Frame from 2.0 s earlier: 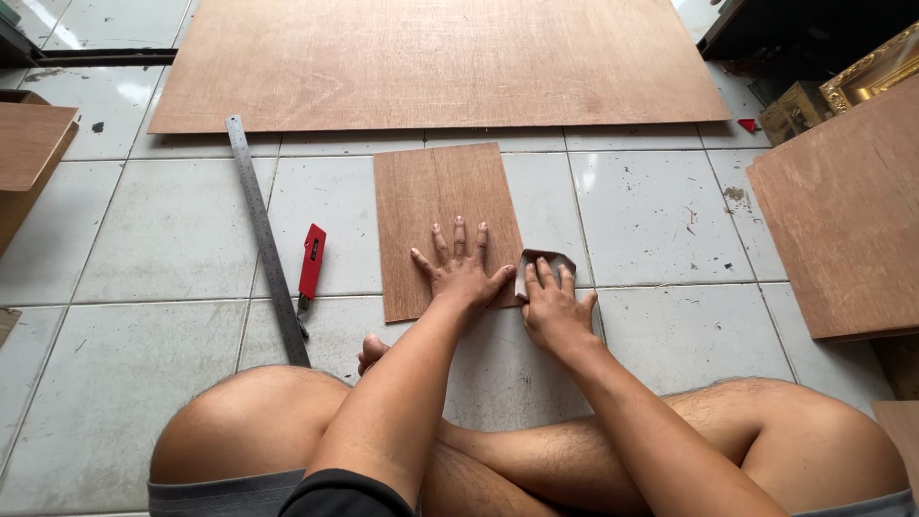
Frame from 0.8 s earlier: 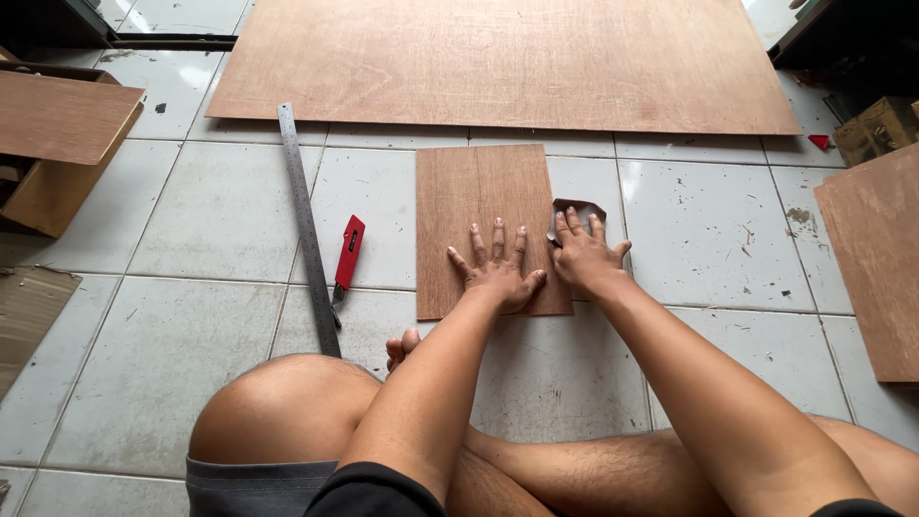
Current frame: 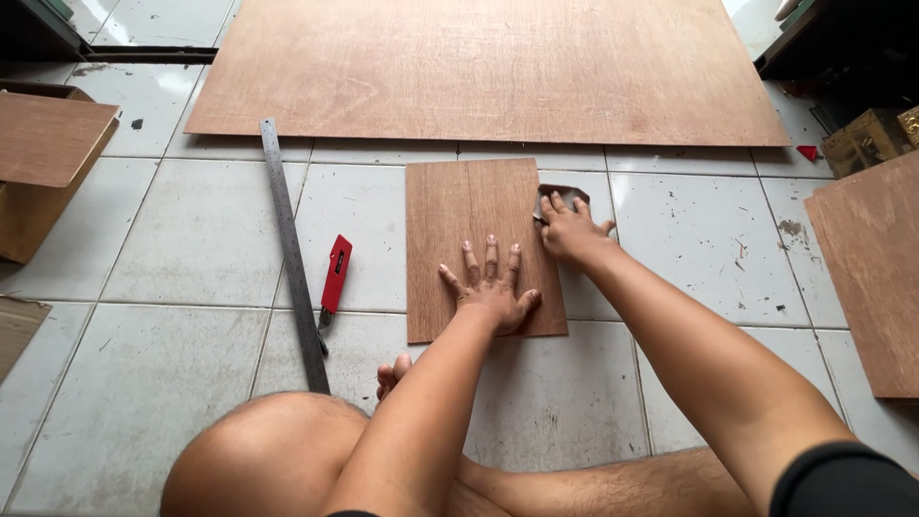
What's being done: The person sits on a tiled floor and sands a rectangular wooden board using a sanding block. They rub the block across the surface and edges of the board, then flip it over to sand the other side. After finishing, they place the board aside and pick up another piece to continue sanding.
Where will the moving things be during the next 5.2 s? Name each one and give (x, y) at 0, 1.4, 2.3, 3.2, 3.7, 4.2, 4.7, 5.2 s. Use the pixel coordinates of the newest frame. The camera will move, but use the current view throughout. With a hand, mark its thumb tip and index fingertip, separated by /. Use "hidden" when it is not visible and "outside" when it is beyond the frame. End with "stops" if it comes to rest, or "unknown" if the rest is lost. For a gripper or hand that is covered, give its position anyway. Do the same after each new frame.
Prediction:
dark sandpaper block: (561, 207) (569, 230) (557, 192) (556, 184) (569, 295) (560, 194) (570, 292) (558, 193)
left hand: (538, 291)/(515, 249) (543, 289)/(520, 248) (535, 280)/(520, 253) (528, 277)/(522, 242) stops
right hand: (547, 227)/(544, 201) (552, 255)/(549, 226) (542, 216)/(539, 186) (538, 204)/(539, 179) (550, 328)/(550, 290) (543, 217)/(543, 189) (551, 325)/(551, 289) (539, 217)/(542, 190)

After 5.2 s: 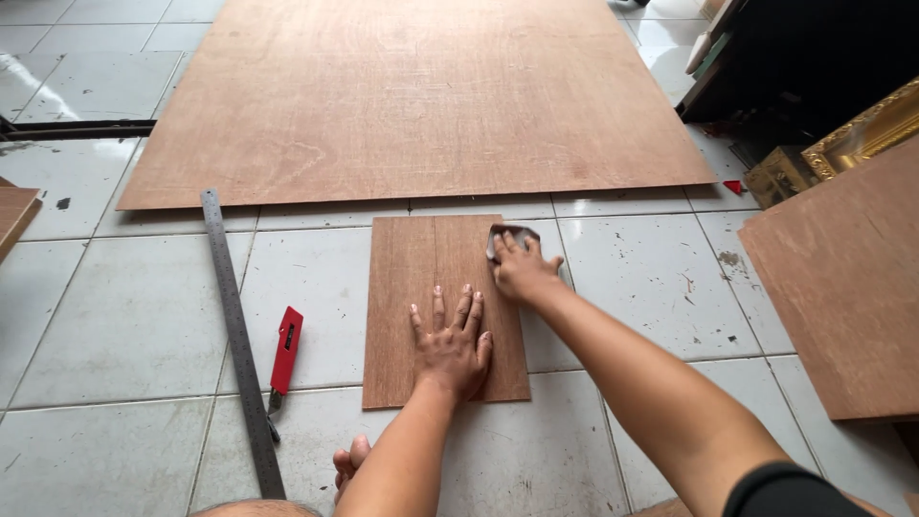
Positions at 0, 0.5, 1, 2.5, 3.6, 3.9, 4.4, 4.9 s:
small rectangular plywood board: (442, 304) (442, 305) (440, 333) (435, 338) (438, 339) (436, 336) (404, 311) (393, 304)
dark sandpaper block: (513, 243) (528, 308) (526, 287) (525, 375) (524, 307) (523, 248) (555, 342) (500, 276)
left hand: (487, 337)/(479, 296) (486, 330)/(475, 300) (489, 332)/(477, 297) (482, 325)/(468, 294) (483, 329)/(472, 297) (482, 327)/(473, 295) (444, 333)/(449, 312) (473, 321)/(454, 287)
right hand: (497, 267)/(497, 240) (510, 339)/(508, 304) (508, 315)/(510, 281) (502, 405)/(504, 364) (507, 337)/(508, 302) (507, 272)/(507, 243) (546, 375)/(538, 347) (490, 307)/(483, 273)

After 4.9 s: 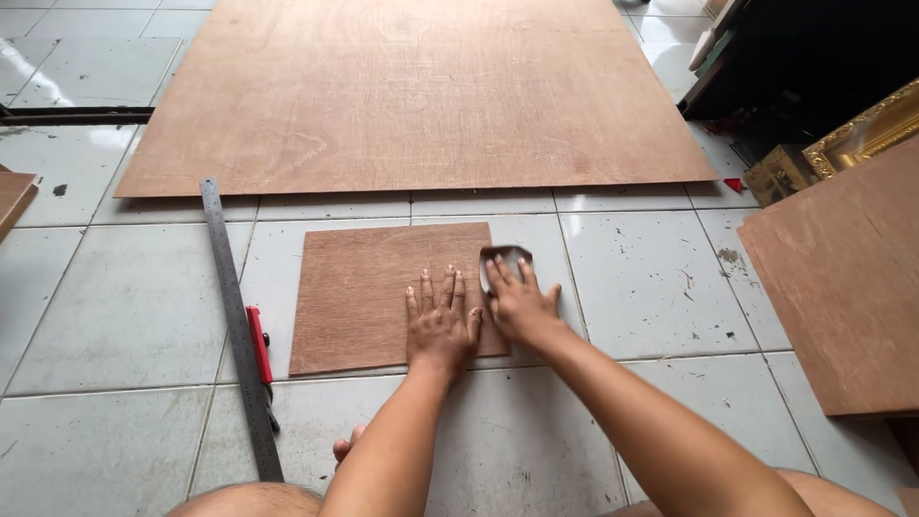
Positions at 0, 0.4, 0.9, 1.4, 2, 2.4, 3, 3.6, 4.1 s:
dark sandpaper block: (505, 269) (511, 292) (511, 278) (523, 296) (511, 236) (528, 315) (508, 234) (535, 342) (503, 221)
right hand: (496, 299)/(488, 265) (497, 325)/(493, 290) (499, 310)/(495, 276) (515, 333)/(507, 295) (498, 262)/(496, 234) (521, 353)/(513, 317) (496, 260)/(492, 232) (532, 376)/(518, 342) (495, 246)/(487, 221)

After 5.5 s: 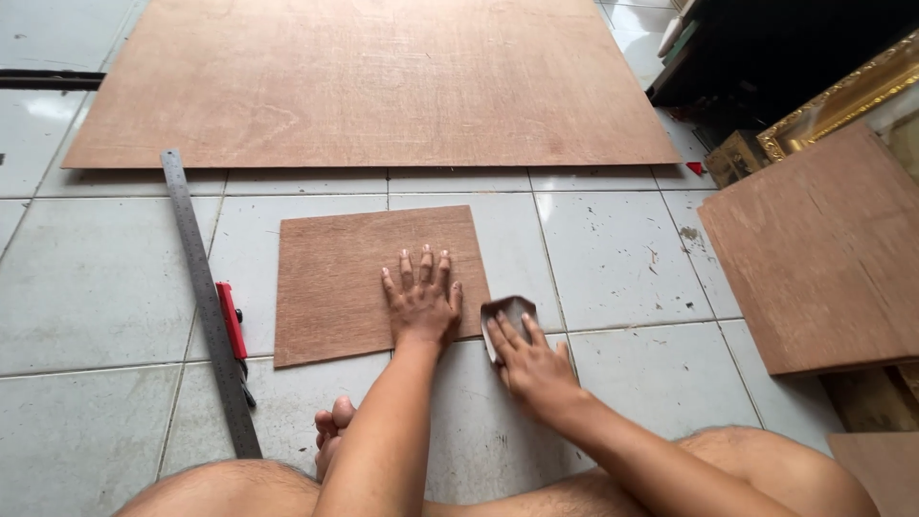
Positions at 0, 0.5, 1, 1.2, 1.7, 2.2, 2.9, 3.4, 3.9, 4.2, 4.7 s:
small rectangular plywood board: (379, 281) (385, 282) (382, 282) (382, 281) (383, 280) (393, 273) stops
dark sandpaper block: (508, 325) (486, 229) (511, 319) (509, 303) (485, 204) (495, 350) (476, 240) (510, 340) (475, 220) (500, 303) (474, 212)
left hand: (457, 285)/(445, 256) (458, 286)/(446, 255) (460, 287)/(448, 258) (458, 287)/(447, 258) (459, 287)/(447, 256) (453, 309)/(451, 288) (454, 299)/(426, 262) stops
right hand: (501, 363)/(492, 323) (474, 254)/(469, 226) (500, 353)/(494, 316) (494, 332)/(491, 300) (469, 230)/(467, 202) (502, 365)/(504, 382) (466, 269)/(461, 240) (497, 376)/(494, 338) (462, 246)/(459, 220) (494, 339)/(485, 308) (464, 235)/(460, 212)

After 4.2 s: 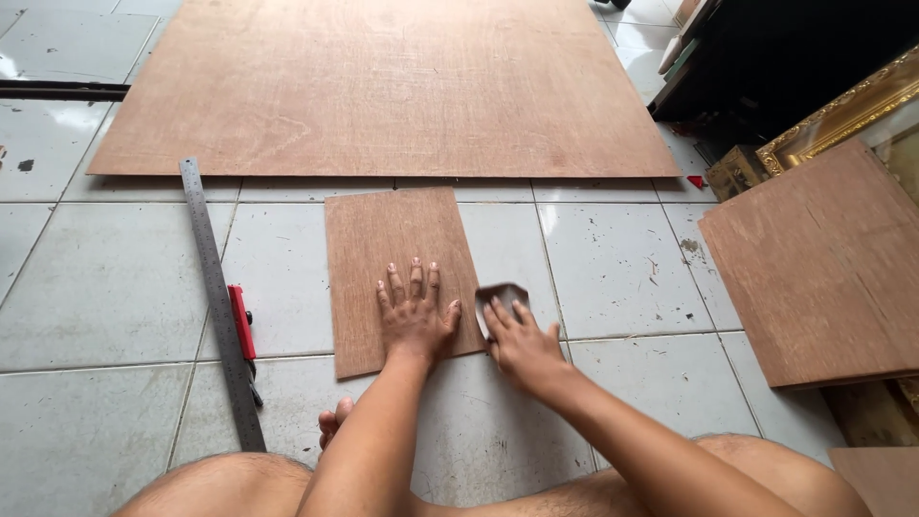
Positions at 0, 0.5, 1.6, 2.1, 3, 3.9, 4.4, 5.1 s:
dark sandpaper block: (503, 307) (478, 219) (476, 192) (505, 332) (495, 255) (502, 318) (497, 282) (508, 328)
right hand: (495, 342)/(488, 312) (468, 241)/(464, 219) (466, 214)/(463, 193) (495, 368)/(489, 330) (484, 283)/(481, 256) (498, 356)/(487, 320) (488, 317)/(481, 284) (496, 365)/(485, 321)

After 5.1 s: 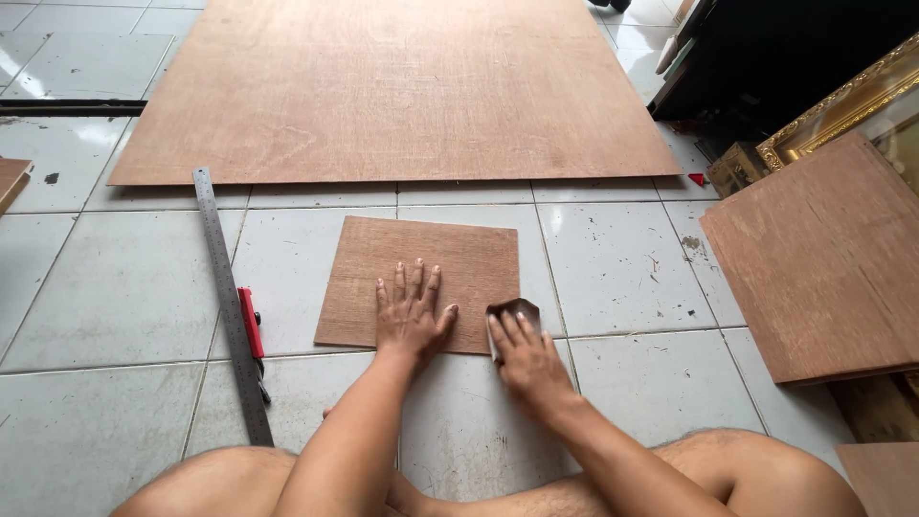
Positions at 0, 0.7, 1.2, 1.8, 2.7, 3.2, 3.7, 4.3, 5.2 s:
small rectangular plywood board: (424, 283) (424, 283) (427, 283) (427, 282) (464, 282) (473, 288) (478, 245) (457, 276) (464, 305)
dark sandpaper block: (513, 325) (503, 320) (501, 255) (502, 239) (522, 291) (554, 290) (528, 286) (521, 287) (437, 318)
left hand: (455, 307)/(437, 271) (455, 310)/(441, 272) (456, 311)/(443, 272) (457, 310)/(443, 270) (411, 252)/(404, 248) (415, 247)/(398, 230) (319, 216)/(400, 223) (419, 254)/(416, 262) (407, 234)/(392, 215)
right hand: (501, 361)/(490, 318) (467, 366)/(483, 319) (465, 284)/(483, 248) (464, 255)/(483, 231) (499, 304)/(514, 275) (529, 295)/(545, 278) (511, 289)/(523, 277) (474, 312)/(495, 278) (408, 378)/(413, 310)

